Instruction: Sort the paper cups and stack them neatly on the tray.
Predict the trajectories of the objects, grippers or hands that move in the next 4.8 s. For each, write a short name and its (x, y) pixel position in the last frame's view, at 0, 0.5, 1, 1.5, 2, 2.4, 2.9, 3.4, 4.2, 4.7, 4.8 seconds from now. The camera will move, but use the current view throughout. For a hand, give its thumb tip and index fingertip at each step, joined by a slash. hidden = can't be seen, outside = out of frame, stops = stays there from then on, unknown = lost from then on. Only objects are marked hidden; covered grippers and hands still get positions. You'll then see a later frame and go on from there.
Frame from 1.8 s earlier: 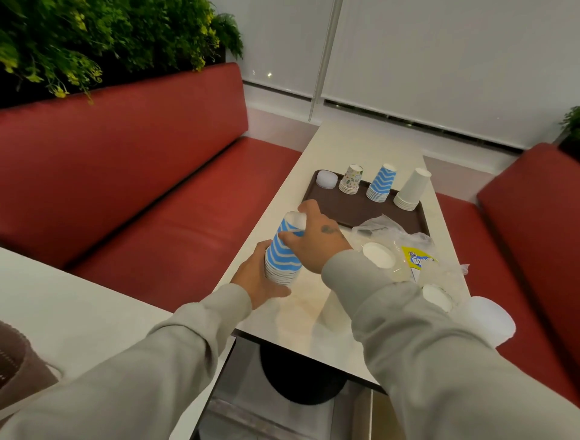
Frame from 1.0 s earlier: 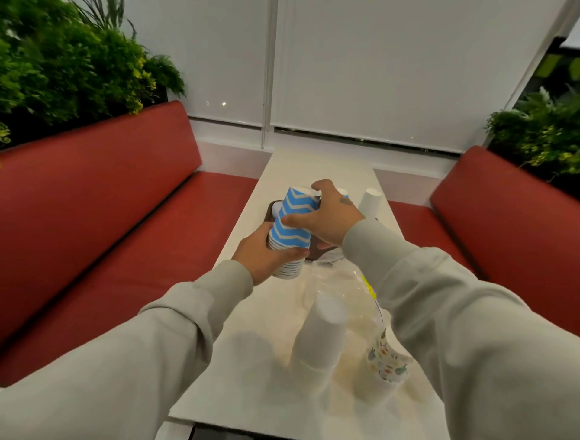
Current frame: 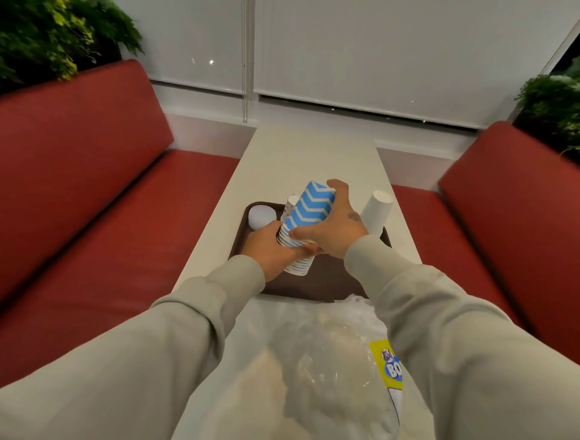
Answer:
stack of blue zigzag paper cups: (301, 230) (290, 239) (283, 206) (266, 191) (270, 189) (280, 192) (291, 202) (289, 200) (275, 200) (270, 194) (272, 194)
blue zigzag paper cup: (310, 209) (307, 199) (348, 153) (346, 166) (330, 201) (319, 194) (319, 194) (319, 194) (319, 194) hidden hidden
blue zigzag paper cup: hidden hidden hidden hidden hidden hidden (297, 169) (297, 160) (338, 153) (320, 184) (320, 184)
left hand: (318, 246)/(302, 233) (311, 248)/(294, 227) (298, 219)/(277, 201) (279, 204)/(259, 182) (283, 199)/(263, 180) (296, 204)/(273, 184) (308, 214)/(288, 195) (302, 215)/(286, 196) (284, 218)/(267, 197) (279, 213)/(262, 193) (281, 212)/(264, 191)
right hand: (290, 231)/(325, 183) (293, 220)/(329, 176) (327, 176)/(364, 147) (336, 186)/(361, 157) (329, 212)/(344, 192) (304, 158)/(307, 164) (286, 204)/(307, 177) (289, 196)/(312, 168) (337, 173)/(361, 159) (332, 183)/(358, 160) (328, 167)/(348, 147)

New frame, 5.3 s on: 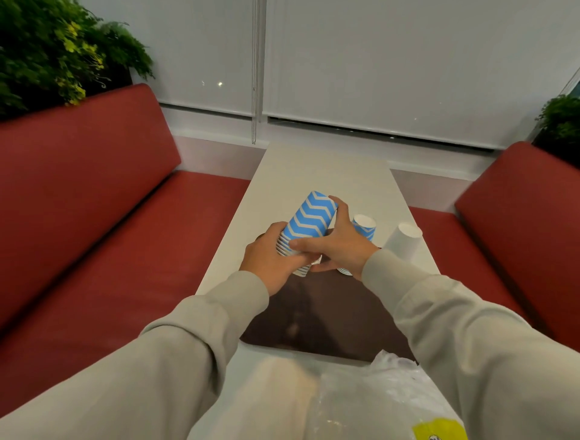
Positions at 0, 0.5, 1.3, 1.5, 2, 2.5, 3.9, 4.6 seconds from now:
stack of blue zigzag paper cups: (301, 235) (302, 239) (285, 229) (285, 227) (303, 228) (304, 234) (290, 220) (304, 221)
blue zigzag paper cup: (311, 219) (322, 210) (367, 204) (355, 231) (360, 228) (360, 228) (360, 228) hidden
blue zigzag paper cup: hidden hidden hidden hidden (314, 214) (320, 216) (371, 198) (362, 223)
left hand: (317, 249)/(298, 227) (320, 254)/(298, 235) (298, 246)/(277, 226) (297, 245)/(276, 223) (321, 243)/(297, 219) (323, 255)/(298, 222) (298, 237)/(281, 214) (315, 241)/(294, 206)
right hand: (290, 246)/(322, 200) (299, 238)/(336, 189) (354, 225)/(379, 188) (346, 243)/(368, 207) (299, 235)/(326, 194) (294, 242)/(337, 185) (352, 223)/(384, 181) (295, 229)/(334, 185)

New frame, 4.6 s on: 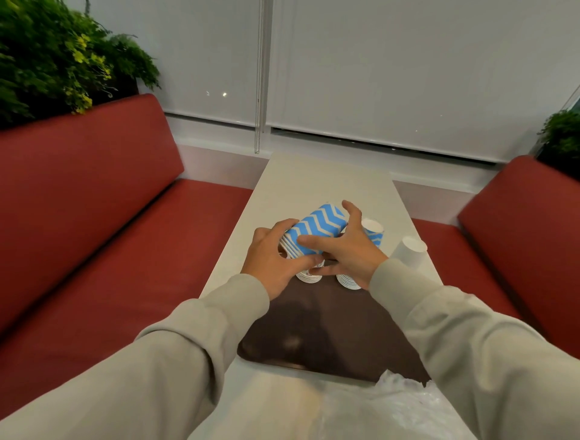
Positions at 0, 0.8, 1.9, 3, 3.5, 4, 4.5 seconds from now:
stack of blue zigzag paper cups: (308, 234) (304, 243) (290, 239) (313, 221) (387, 182) (369, 233) (372, 235)
blue zigzag paper cup: (320, 226) (327, 227) (390, 200) (372, 234) (372, 234) hidden hidden
left hand: (319, 255)/(298, 219) (317, 261)/(293, 226) (290, 260)/(278, 233) (324, 252)/(296, 221) (311, 248)/(286, 221) (304, 244)/(281, 220) (324, 228)/(296, 203)
right hand: (299, 243)/(338, 198) (306, 240)/(345, 201) (375, 214)/(412, 172) (302, 243)/(314, 224) (368, 197)/(393, 185) (356, 247)/(383, 234) (362, 248)/(376, 230)

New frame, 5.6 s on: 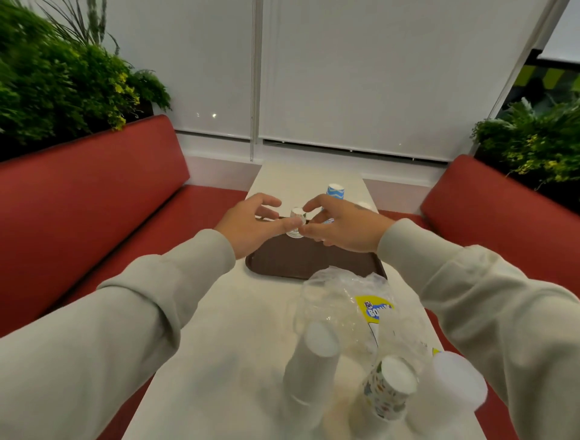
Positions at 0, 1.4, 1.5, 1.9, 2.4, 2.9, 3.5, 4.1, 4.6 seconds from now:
stack of white paper cups: (310, 374) (309, 382) (308, 380) (299, 312) (276, 241) (297, 219) (322, 202) (320, 219) (316, 203)
white paper cup: hidden hidden hidden hidden hidden (303, 195) (329, 175) (338, 169) (366, 153)
left hand: (299, 217)/(284, 203) (320, 438)/(286, 387) (319, 437)/(288, 386) (301, 371)/(277, 318) (290, 277)/(266, 246) (310, 240)/(292, 223) (335, 213)/(317, 205) (332, 222)/(318, 211) (326, 211)/(311, 201)
right hand: (296, 227)/(302, 213) (308, 380)/(325, 329) (307, 375)/(324, 325) (296, 297)/(317, 259) (267, 241)/(291, 218) (283, 224)/(314, 204) (312, 200)/(334, 186) (326, 193)/(343, 181) (355, 176)/(379, 163)

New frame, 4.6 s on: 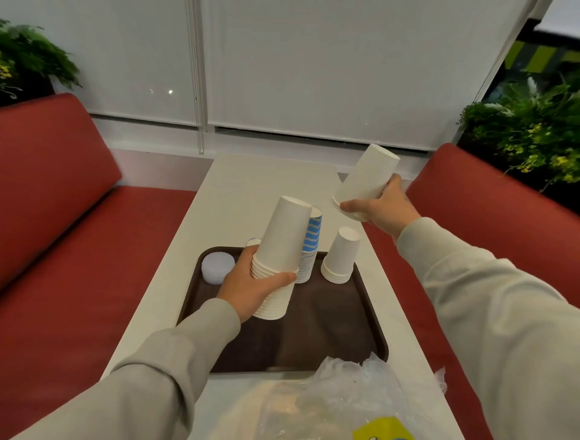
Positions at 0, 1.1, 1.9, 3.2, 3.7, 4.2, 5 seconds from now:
stack of white paper cups: (279, 257) (278, 239) (299, 244) (278, 241) (273, 240) (289, 243) (292, 244)
white paper cup: (366, 181) (340, 240) (340, 240) (340, 240) hidden hidden hidden
white paper cup: hidden hidden (307, 218) (363, 204) (340, 239) (333, 230) (333, 230)
left hand: (296, 276)/(272, 247) (295, 259)/(267, 233) (316, 266)/(289, 240) (291, 258)/(268, 235) (284, 257)/(261, 234) (308, 262)/(280, 240) (311, 268)/(288, 245)
right hand: (341, 204)/(375, 179) (346, 247)/(368, 235) (280, 251)/(303, 219) (347, 223)/(377, 204) (339, 258)/(367, 240) (293, 254)/(293, 237) (281, 250)/(305, 214)

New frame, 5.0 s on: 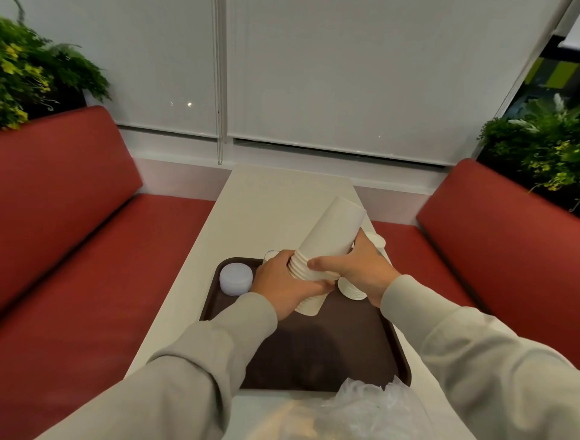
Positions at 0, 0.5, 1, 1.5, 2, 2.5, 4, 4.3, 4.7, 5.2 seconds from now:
stack of white paper cups: (316, 259) (298, 256) (292, 249) (291, 249) (307, 246) (307, 246) (284, 239) (289, 240) (305, 239) (309, 237)
white paper cup: (332, 232) (397, 191) (384, 219) (366, 252) (372, 244) (372, 244) (372, 244) hidden hidden hidden
white paper cup: hidden hidden hidden hidden hidden (313, 228) (371, 224) (367, 240) stops
left hand: (337, 285)/(311, 260) (311, 280)/(287, 254) (303, 272)/(281, 245) (303, 270)/(280, 245) (322, 272)/(299, 245) (324, 279)/(298, 245) (299, 262)/(275, 237) (301, 264)/(278, 237) (320, 268)/(294, 239) (319, 274)/(294, 236)
right hand: (306, 265)/(329, 229) (366, 213)/(403, 189) (363, 241)/(394, 221) (360, 272)/(382, 262) (295, 264)/(307, 237) (289, 263)/(312, 226) (361, 249)/(394, 230) (361, 274)/(388, 262) (317, 253)/(318, 242) (287, 258)/(305, 227)

